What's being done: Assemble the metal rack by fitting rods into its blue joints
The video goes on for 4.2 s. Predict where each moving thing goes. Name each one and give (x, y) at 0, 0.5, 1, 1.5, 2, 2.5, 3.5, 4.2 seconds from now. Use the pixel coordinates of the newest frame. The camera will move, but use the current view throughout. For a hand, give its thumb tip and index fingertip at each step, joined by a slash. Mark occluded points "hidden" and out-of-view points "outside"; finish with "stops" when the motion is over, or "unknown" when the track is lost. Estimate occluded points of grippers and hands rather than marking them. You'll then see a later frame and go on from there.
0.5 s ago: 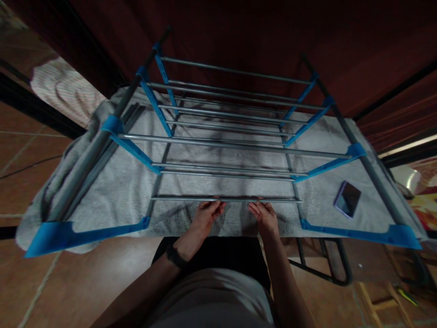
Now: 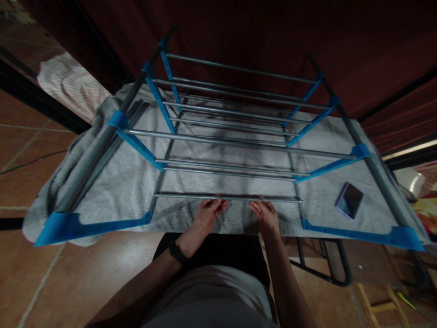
gray metal rod: (229, 198) (229, 197) (232, 194) (185, 170) (271, 119) (242, 193) (220, 197) (223, 202)
left hand: (225, 199)/(219, 201) (225, 200)/(220, 200) (235, 196)/(232, 196) (247, 193)/(245, 184) (229, 186)/(235, 162) (232, 199)/(236, 195) (218, 202)/(223, 200) (215, 205)/(220, 203)
right hand: (258, 200)/(262, 204) (258, 201)/(262, 204) (267, 204)/(269, 205) (255, 200)/(252, 201) (253, 208)/(249, 206) (267, 203)/(265, 199) (272, 200)/(272, 198) (279, 202)/(280, 201)

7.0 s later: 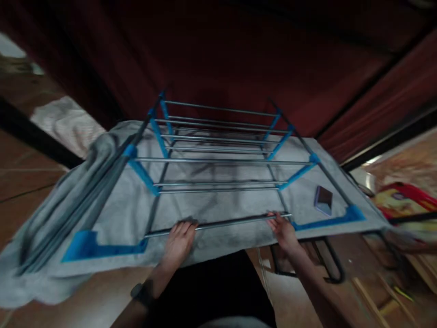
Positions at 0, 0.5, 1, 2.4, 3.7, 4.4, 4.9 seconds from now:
gray metal rod: (220, 223) (229, 222) (236, 219) (225, 219) stops
right hand: (276, 214)/(277, 216) (275, 212)/(276, 213) (285, 211)/(283, 219) (283, 212)/(286, 218) (285, 212)/(288, 220) (286, 213)/(288, 218) (284, 214)/(285, 216)

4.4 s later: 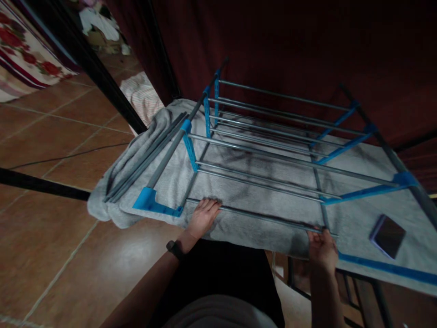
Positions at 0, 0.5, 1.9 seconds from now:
right hand: (324, 229)/(325, 235) (322, 229)/(321, 231) (314, 223)/(318, 227)

